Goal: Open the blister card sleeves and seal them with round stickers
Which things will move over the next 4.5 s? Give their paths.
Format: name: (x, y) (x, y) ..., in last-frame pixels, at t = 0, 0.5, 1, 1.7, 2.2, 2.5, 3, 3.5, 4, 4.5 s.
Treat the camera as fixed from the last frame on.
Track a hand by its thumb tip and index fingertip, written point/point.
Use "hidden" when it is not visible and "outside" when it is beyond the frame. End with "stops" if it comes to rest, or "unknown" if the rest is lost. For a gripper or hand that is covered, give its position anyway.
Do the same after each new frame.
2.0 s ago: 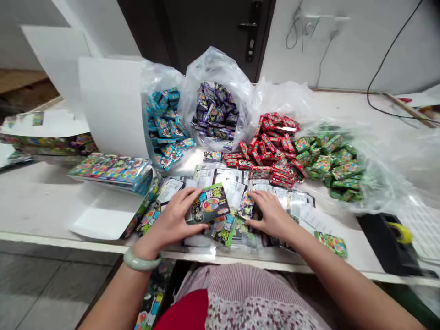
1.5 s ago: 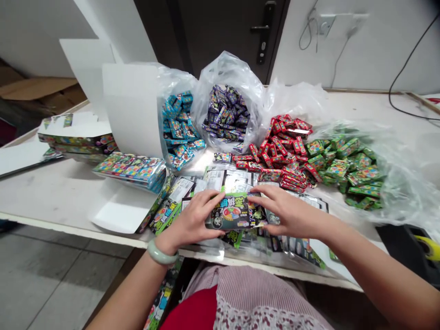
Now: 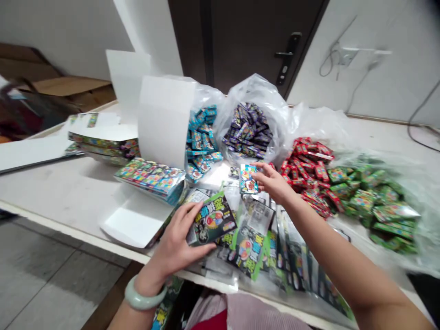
black and green card sleeve: (213, 219) (255, 233) (261, 238) (281, 285) (278, 286) (274, 293) (272, 289) (277, 275) (283, 274) (289, 287)
blue candy packet: (249, 179) (286, 233) (288, 224) hidden hidden hidden hidden hidden hidden hidden
strip of round stickers: (369, 275) (369, 275) (369, 275) (369, 275) (369, 275) (369, 275) (369, 275) (367, 270) (364, 266) hidden
left hand: (212, 242)/(205, 203) (247, 255)/(252, 213) (269, 248)/(258, 213) (267, 239)/(266, 239) (273, 245)/(270, 245) (262, 255)/(267, 258) (267, 255)/(268, 246) (262, 242)/(264, 238) (269, 241)/(272, 237) (281, 247)/(283, 248)
right hand: (252, 174)/(252, 167) (285, 227)/(278, 212) (285, 231)/(281, 210) (300, 249)/(298, 243) (285, 248)/(288, 248) (287, 268)/(287, 268) (289, 260)/(286, 259) (347, 247)/(337, 237) (368, 251)/(368, 256) (296, 245)/(299, 250)

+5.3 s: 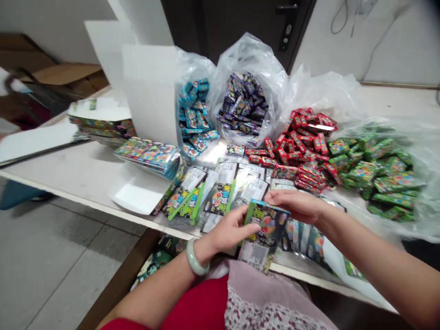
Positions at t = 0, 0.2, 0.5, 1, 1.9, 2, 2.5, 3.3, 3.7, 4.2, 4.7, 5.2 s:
black and green card sleeve: (262, 235) (170, 181) (147, 145) hidden hidden hidden hidden hidden hidden hidden hidden hidden
strip of round stickers: hidden hidden hidden (351, 233) (359, 233) (359, 233) (367, 237) (361, 234) (364, 227) (365, 226) (366, 223) (360, 224)
green candy packet: (353, 270) (353, 270) (353, 270) (353, 270) (379, 273) (382, 273) (426, 278) stops
left hand: (265, 228)/(265, 211) (171, 198)/(171, 184) (141, 156)/(150, 144) (255, 181)/(259, 172) (347, 217)/(344, 212) (345, 216)/(343, 210) (354, 222)/(348, 217) (351, 221)/(351, 219) (351, 214)/(349, 216) (359, 218)/(354, 217) (364, 221)/(354, 219) (367, 221)/(354, 220)
right hand: (268, 204)/(270, 207) (291, 190)/(283, 190) (285, 210)/(280, 211) (387, 237)/(381, 232) (370, 262)/(364, 260) (373, 263)/(366, 262) (409, 259)/(398, 258) (391, 251)/(384, 246) (397, 240)/(389, 243) (390, 239)/(387, 239) (386, 235)/(384, 238) (373, 231)/(372, 235)

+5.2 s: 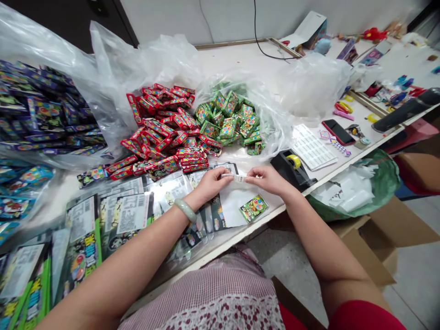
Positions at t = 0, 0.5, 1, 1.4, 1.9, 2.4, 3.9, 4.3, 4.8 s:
black and green card sleeve: (131, 227) (131, 227) (131, 227) (131, 227) (131, 227) (131, 227) (131, 227) (131, 227) (137, 251)
green candy packet: (254, 208) (254, 208) (254, 208) (254, 208) (254, 208) (254, 208) (249, 193) (247, 200) (247, 200)
left hand: (235, 178)/(231, 180) (236, 180)/(234, 178) (234, 179)/(232, 179) (234, 180)/(232, 180) (233, 177)/(230, 179) (230, 174)/(228, 176) (231, 175)/(231, 177) (195, 201)/(196, 186) (140, 269)/(116, 239)
right hand: (245, 180)/(248, 182) (241, 182)/(244, 181) (240, 180)/(243, 181) (240, 181)/(244, 183) (240, 178)/(243, 180) (253, 178)/(256, 178) (255, 188)/(255, 187) (246, 189)/(246, 188) (125, 229)/(120, 202)

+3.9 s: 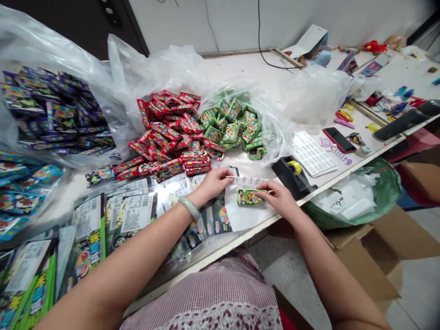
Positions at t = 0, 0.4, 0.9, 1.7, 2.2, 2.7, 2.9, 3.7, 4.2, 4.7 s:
black and green card sleeve: (133, 229) (133, 229) (139, 251) (107, 291) outside outside (42, 297) outside outside outside
strip of round stickers: (247, 181) (239, 188) (242, 185) stops
left hand: (233, 179)/(234, 181) (198, 203)/(200, 189) (142, 269)/(121, 237) (68, 280)/(87, 265) outside/(29, 308) outside (16, 329)/(42, 304) outside outside outside
right hand: (257, 193)/(257, 192) (248, 193)/(247, 192) (129, 229)/(126, 202) (74, 275)/(108, 255) outside/(21, 328) outside/(41, 275) (21, 302)/(69, 257) (8, 302)/(26, 249) outside/(22, 286) (40, 292)/(58, 284)

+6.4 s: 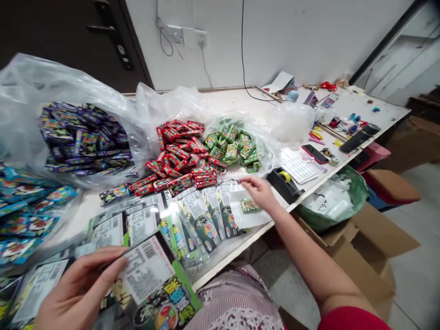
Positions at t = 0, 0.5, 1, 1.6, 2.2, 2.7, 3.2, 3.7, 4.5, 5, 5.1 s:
black and green card sleeve: (155, 284) hidden hidden (145, 306) (146, 300) (137, 275) (131, 258) (142, 254) (138, 246) (144, 260) (141, 258)
strip of round stickers: (239, 187) (247, 188) (250, 186) (238, 191) stops
green candy packet: hidden hidden hidden hidden hidden (229, 149) (220, 164) (188, 189) (178, 211) (183, 239) (182, 241)
right hand: (241, 185)/(236, 185) (261, 183)/(259, 184) (266, 179)/(265, 180) (140, 245)/(138, 251) (136, 250)/(134, 242) (219, 150)/(218, 148) (221, 160)/(222, 156) (196, 199)/(197, 194) (189, 225)/(170, 207) (198, 248)/(172, 237) (198, 248)/(171, 238)

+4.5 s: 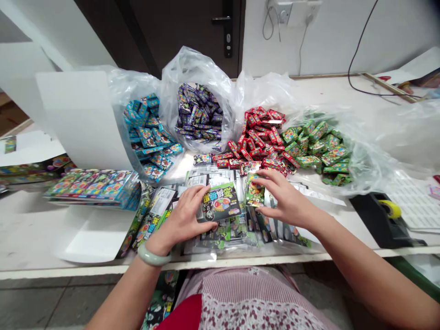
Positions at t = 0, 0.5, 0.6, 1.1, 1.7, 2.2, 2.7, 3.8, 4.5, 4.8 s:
black and green card sleeve: (219, 203) (221, 215) (220, 213) (222, 210) (223, 201) (219, 201) (219, 203) (219, 205) (202, 199) (196, 205)
green candy packet: (255, 190) (254, 216) (252, 217) (248, 206) hidden hidden hidden hidden hidden hidden
red candy packet: hidden hidden hidden hidden (270, 168) (269, 167) (271, 167) (246, 199) hidden hidden
left hand: (213, 222)/(211, 186) (216, 235)/(218, 197) (215, 232)/(216, 196) (217, 230)/(218, 194) (219, 219)/(217, 188) (217, 221)/(213, 188) (216, 222)/(212, 190) (217, 225)/(211, 191) (204, 220)/(191, 186) (195, 229)/(178, 190)
right hand: (261, 206)/(251, 183) (264, 230)/(246, 209) (264, 230)/(245, 209) (252, 218)/(241, 192) (272, 169)/(270, 163) (272, 176)/(272, 168) (272, 175)/(270, 167) (250, 197)/(244, 183) (216, 149)/(214, 149) (198, 132)/(201, 128)

